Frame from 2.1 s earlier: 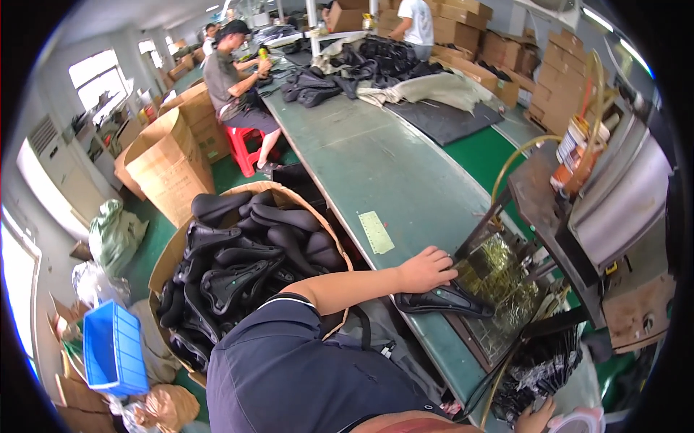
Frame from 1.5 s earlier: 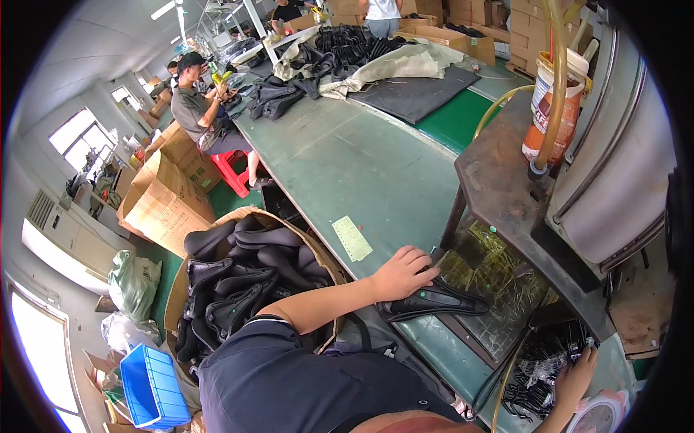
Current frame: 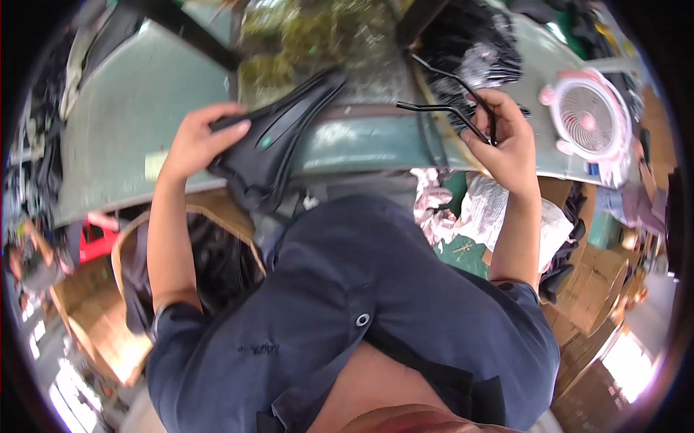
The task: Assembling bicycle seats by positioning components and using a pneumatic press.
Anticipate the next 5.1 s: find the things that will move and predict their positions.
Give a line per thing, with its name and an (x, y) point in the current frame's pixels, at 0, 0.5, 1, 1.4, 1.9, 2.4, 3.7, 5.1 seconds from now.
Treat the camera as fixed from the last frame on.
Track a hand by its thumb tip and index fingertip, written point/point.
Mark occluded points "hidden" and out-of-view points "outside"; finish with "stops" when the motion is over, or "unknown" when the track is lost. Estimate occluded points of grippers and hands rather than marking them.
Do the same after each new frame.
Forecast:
black bicycle saddle: (271, 141) (320, 189) (325, 194) (331, 197) (318, 191) (315, 197) (294, 200) (327, 90)
black metal saddle rail: (461, 100) (355, 196) (342, 210) (339, 218) (322, 200) (317, 199) hidden hidden
left hand: (243, 131)/(241, 113) (276, 183)/(298, 157) (290, 188)/(312, 162) (294, 185)/(309, 162) (280, 165)/(291, 138) (297, 192)/(297, 152) (256, 185)/(261, 151) (308, 98)/(294, 78)
right hand: (458, 138)/(465, 98) (362, 184)/(352, 174) (344, 201)/(336, 194) (344, 202)/(331, 202) (318, 186)/(325, 178) (317, 191)/(303, 184) (296, 206)/(305, 194) (348, 104)/(362, 69)

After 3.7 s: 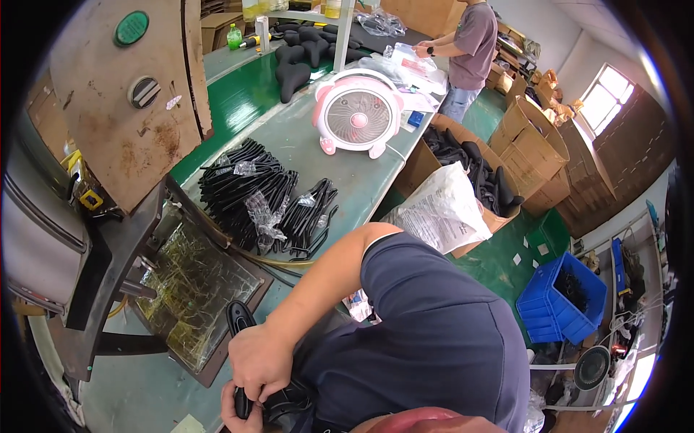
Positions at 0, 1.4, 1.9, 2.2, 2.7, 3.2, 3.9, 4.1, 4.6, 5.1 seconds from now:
black bicycle saddle: (271, 392) (213, 320) (175, 294) (187, 301) (206, 368) (163, 423) hidden hidden hidden hidden
left hand: (249, 402)/(229, 381) (215, 334)/(199, 328) (179, 303)/(180, 313) (179, 317)/(160, 316) (187, 373)/(176, 356) outside outside outside (259, 407)/(250, 405) outside
right hand: (264, 397)/(263, 387) (234, 318)/(219, 292) (190, 294)/(177, 274) (183, 305)/(180, 268) (241, 356)/(191, 336) (194, 408)/(182, 389) (233, 337)/(220, 333) (264, 260)/(254, 253) (298, 198)/(279, 183) (289, 181)/(272, 172)

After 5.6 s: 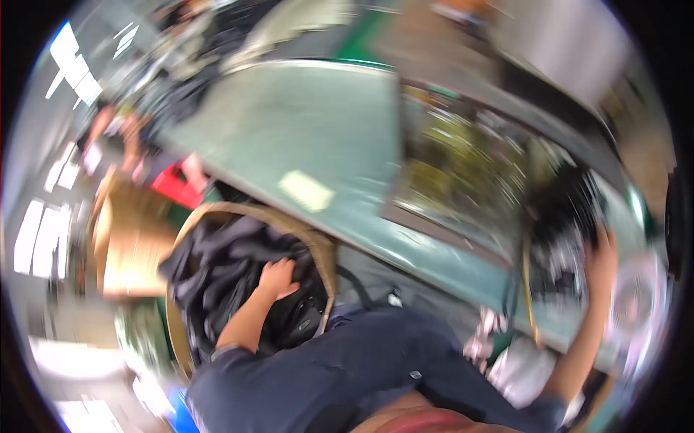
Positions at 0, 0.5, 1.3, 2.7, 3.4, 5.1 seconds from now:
black bicycle saddle: hidden (208, 235) (364, 209) (410, 284) (429, 295) (476, 186)
black metal saddle rail: hidden hidden (563, 282) (464, 297) (448, 310) hidden
left hand: (294, 286)/(289, 267) (248, 252)/(228, 249) (363, 218)/(350, 191) (393, 263)/(417, 247) (404, 262)/(428, 257) (458, 177)/(449, 155)
right hand: (592, 241)/(597, 222) (592, 209)/(593, 192) (567, 272)/(568, 261) (474, 283)/(471, 271) (456, 302)/(456, 291) (475, 175)/(498, 161)

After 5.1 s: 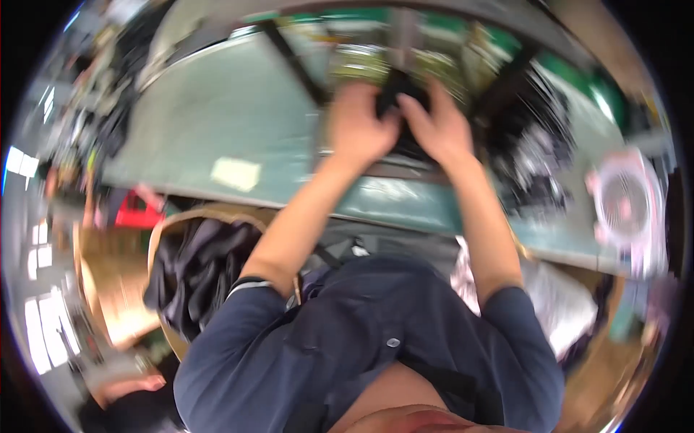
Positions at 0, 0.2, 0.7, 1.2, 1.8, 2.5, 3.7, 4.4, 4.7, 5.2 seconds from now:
black bicycle saddle: (403, 114) (397, 132) (231, 159) (232, 4) hidden hidden hidden hidden hidden hidden
black bicycle saddle: hidden hidden hidden hidden hidden (336, 176) (368, 261) (376, 263) (382, 263) (378, 259)
black metal saddle rail: hidden hidden hidden hidden hidden hidden (407, 268) (386, 284) (386, 286) (374, 271)
left hand: (385, 110)/(368, 91) (374, 128)/(368, 106) (208, 235)/(214, 233) (301, 270)/(288, 258) (303, 266)/(296, 257) (362, 204)/(347, 167) (341, 225)/(362, 220) (341, 240)/(364, 226) (335, 239)/(351, 222) (333, 230)/(352, 213)
right hand: (402, 103)/(428, 82) (422, 112)/(428, 92) (273, 172)/(280, 157) (342, 172)/(331, 140) (569, 172)/(572, 150) (562, 134)/(558, 102) (420, 259)/(412, 247) (402, 274)/(394, 264) (393, 272)/(385, 266) (368, 262)/(380, 258)

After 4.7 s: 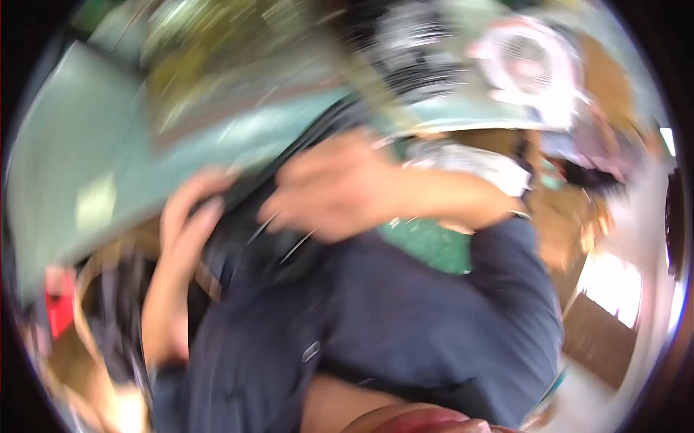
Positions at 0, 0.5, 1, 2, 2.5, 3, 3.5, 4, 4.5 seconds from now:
black bicycle saddle: (271, 211) (357, 232) (246, 51) (225, 59) (114, 213) hidden hidden hidden hidden
black metal saddle rail: (287, 236) (267, 225) (236, 62) hidden hidden hidden hidden hidden hidden
left hand: (210, 211)/(220, 184) (204, 203)/(218, 174) (215, 81)/(197, 72) (177, 74)/(171, 52) (112, 295)/(113, 284) (197, 224)/(182, 229) (198, 289)/(178, 288) unknown
right hand: (287, 216)/(274, 214) (254, 218)/(267, 207) (251, 69)/(258, 38) (235, 44)/(246, 16) (157, 223)/(153, 197) (185, 166)/(175, 146) (444, 93)/(442, 75) (563, 94)/outside unknown

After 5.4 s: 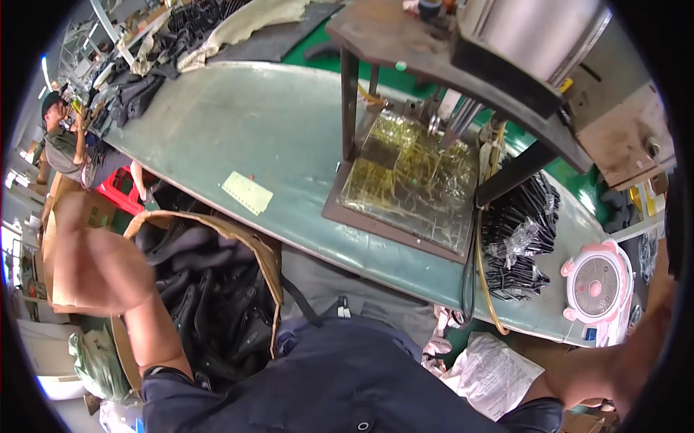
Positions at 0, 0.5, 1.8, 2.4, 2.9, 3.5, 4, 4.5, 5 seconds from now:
black bicycle saddle: hidden hidden (353, 233) (377, 292) (375, 301) (410, 217) (427, 168) (421, 189) (295, 182)
black metal saddle rail: hidden hidden (516, 319) (394, 315) (378, 323) (409, 222) hidden hidden hidden
left hand: (84, 227)/(67, 210) (221, 265)/(218, 242) (344, 211)/(350, 182) (346, 284)/(352, 260) (344, 291)/(362, 273) (371, 203)/(378, 201) (416, 165)/(405, 168) (408, 178)/(403, 155) (200, 207)/(213, 209)
right hand: (647, 311)/(650, 265) (539, 302)/(546, 273) (531, 317)/(528, 313) (406, 311)/(404, 298) (379, 320)/(379, 305) (411, 242)/(441, 209) (430, 183)/(445, 164) (443, 179)/(455, 168) (299, 225)/(314, 189)

